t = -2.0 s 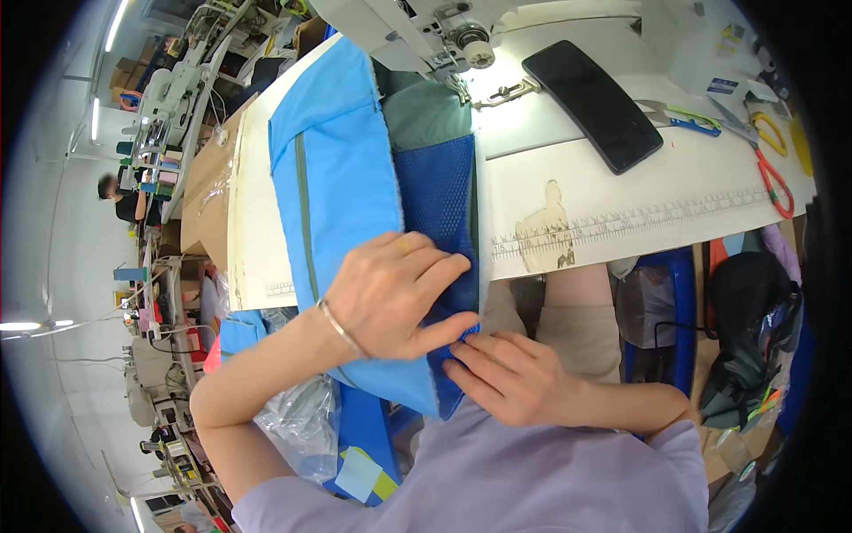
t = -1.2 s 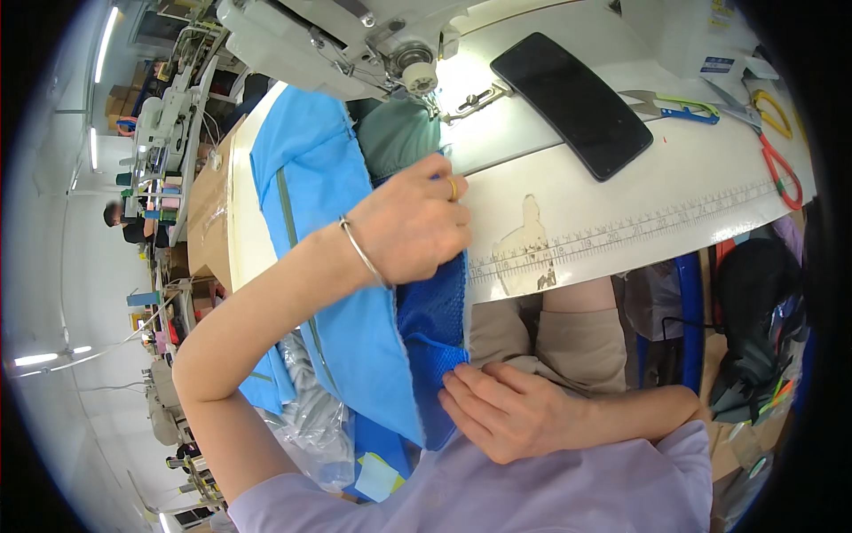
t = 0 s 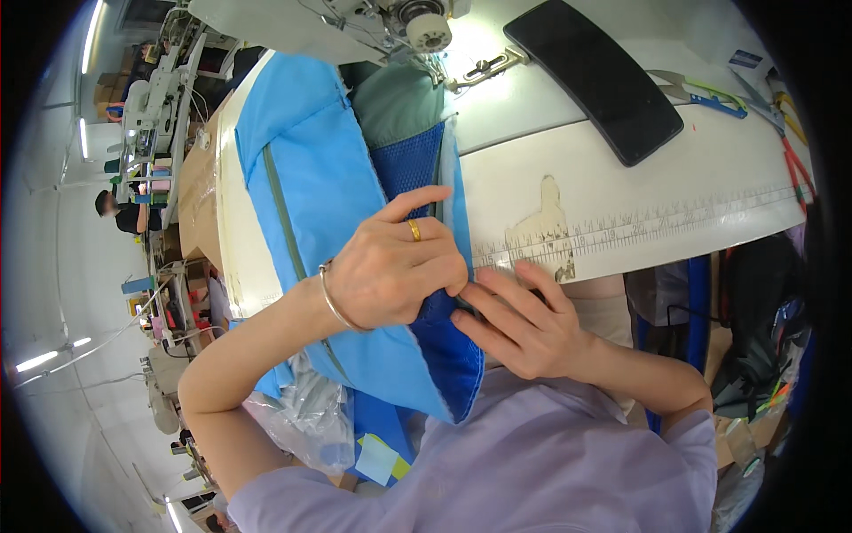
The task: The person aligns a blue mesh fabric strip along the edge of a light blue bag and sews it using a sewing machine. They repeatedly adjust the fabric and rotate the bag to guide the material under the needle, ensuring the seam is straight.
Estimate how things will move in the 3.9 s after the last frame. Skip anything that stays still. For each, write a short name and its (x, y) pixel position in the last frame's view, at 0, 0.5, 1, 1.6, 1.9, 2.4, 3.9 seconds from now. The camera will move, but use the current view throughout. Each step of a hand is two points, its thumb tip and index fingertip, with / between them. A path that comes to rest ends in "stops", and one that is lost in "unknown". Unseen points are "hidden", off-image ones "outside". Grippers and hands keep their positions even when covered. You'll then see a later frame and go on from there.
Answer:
light blue zippered bag with mesh panel: (346, 213) (357, 252) (341, 201) (333, 171) (332, 200) (325, 190) (344, 150)
left hand: (428, 272)/(442, 285) (436, 155)/(447, 146) (418, 228)/(447, 221) (404, 227)/(448, 174) (416, 258)/(445, 162) (397, 233)/(436, 165) (447, 150)/(445, 94)
right hand: (480, 328)/(471, 310) (473, 374)/(467, 347) (486, 352)/(473, 334) (471, 358)/(459, 337) (475, 357)/(468, 335) (473, 361)/(465, 334) (504, 299)/(480, 276)

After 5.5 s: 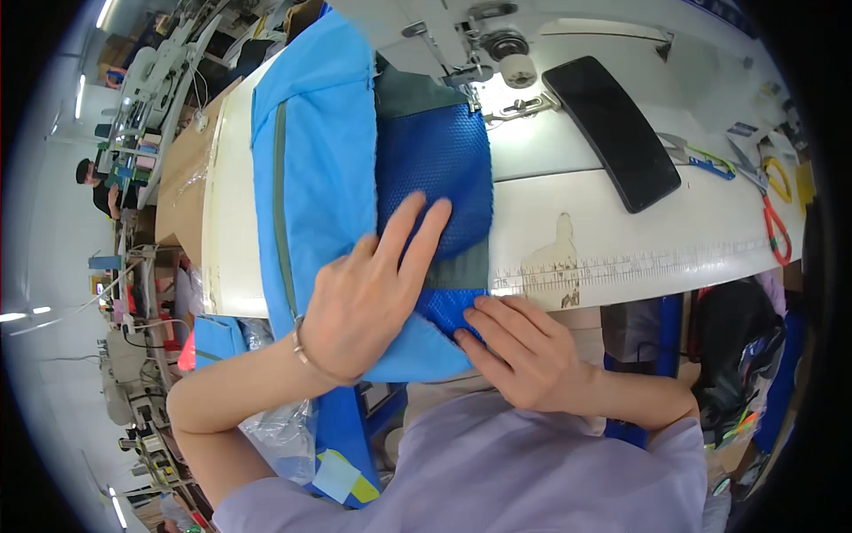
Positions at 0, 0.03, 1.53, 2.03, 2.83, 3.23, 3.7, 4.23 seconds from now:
light blue zippered bag with mesh panel: (354, 200) (356, 198) (367, 206) (364, 206) (361, 193) (346, 174) (363, 181) (370, 152)
left hand: (393, 268)/(436, 200) (397, 259)/(437, 192) (427, 289)/(481, 254) (426, 269)/(452, 243) (442, 291)/(456, 206) (434, 255)/(448, 186) (444, 264)/(484, 222) (449, 227)/(495, 199)
right hand: (481, 357)/(473, 332) (481, 358)/(473, 332) (475, 378)/(470, 341) (481, 369)/(477, 342) (489, 361)/(482, 340) (490, 359)/(481, 335) (499, 359)/(488, 337) (517, 329)/(494, 308)

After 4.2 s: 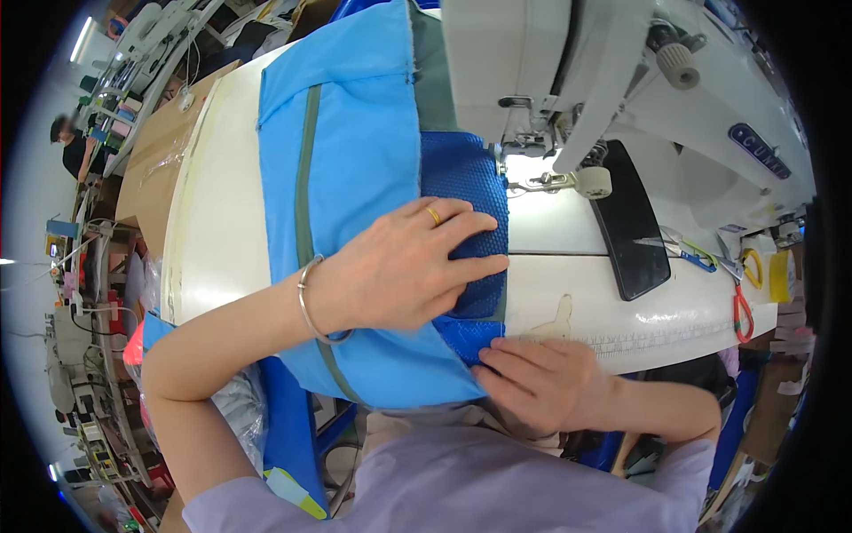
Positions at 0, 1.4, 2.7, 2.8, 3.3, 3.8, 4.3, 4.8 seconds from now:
light blue zippered bag with mesh panel: (379, 189) (427, 164) (366, 173) (369, 176) (371, 189) (363, 179) (364, 174) (380, 167)
left hand: (448, 283)/(501, 263) (406, 237)/(443, 205) (447, 251)/(479, 232) (446, 252)/(477, 233) (438, 257)/(485, 232) (439, 256)/(480, 223) (443, 262)/(488, 232) (457, 257)/(493, 220)
right hand: (501, 388)/(483, 369) (485, 345)/(494, 320) (513, 277)/(510, 260) (510, 294)/(502, 274) (487, 350)/(479, 312) (525, 257)/(515, 232) (523, 264)/(520, 237) (506, 315)/(499, 289)

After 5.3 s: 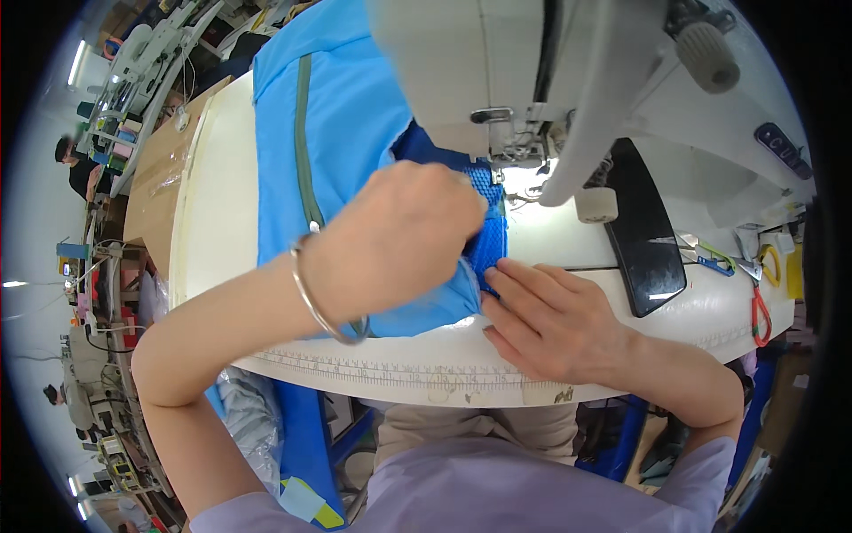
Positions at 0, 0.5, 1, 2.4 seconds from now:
left hand: (457, 230)/(472, 207) (463, 223)/(452, 200) (445, 236)/(483, 211) (462, 199)/(483, 191)
right hand: (498, 327)/(495, 296) (493, 326)/(487, 295) (497, 325)/(489, 295) (501, 295)/(498, 267)

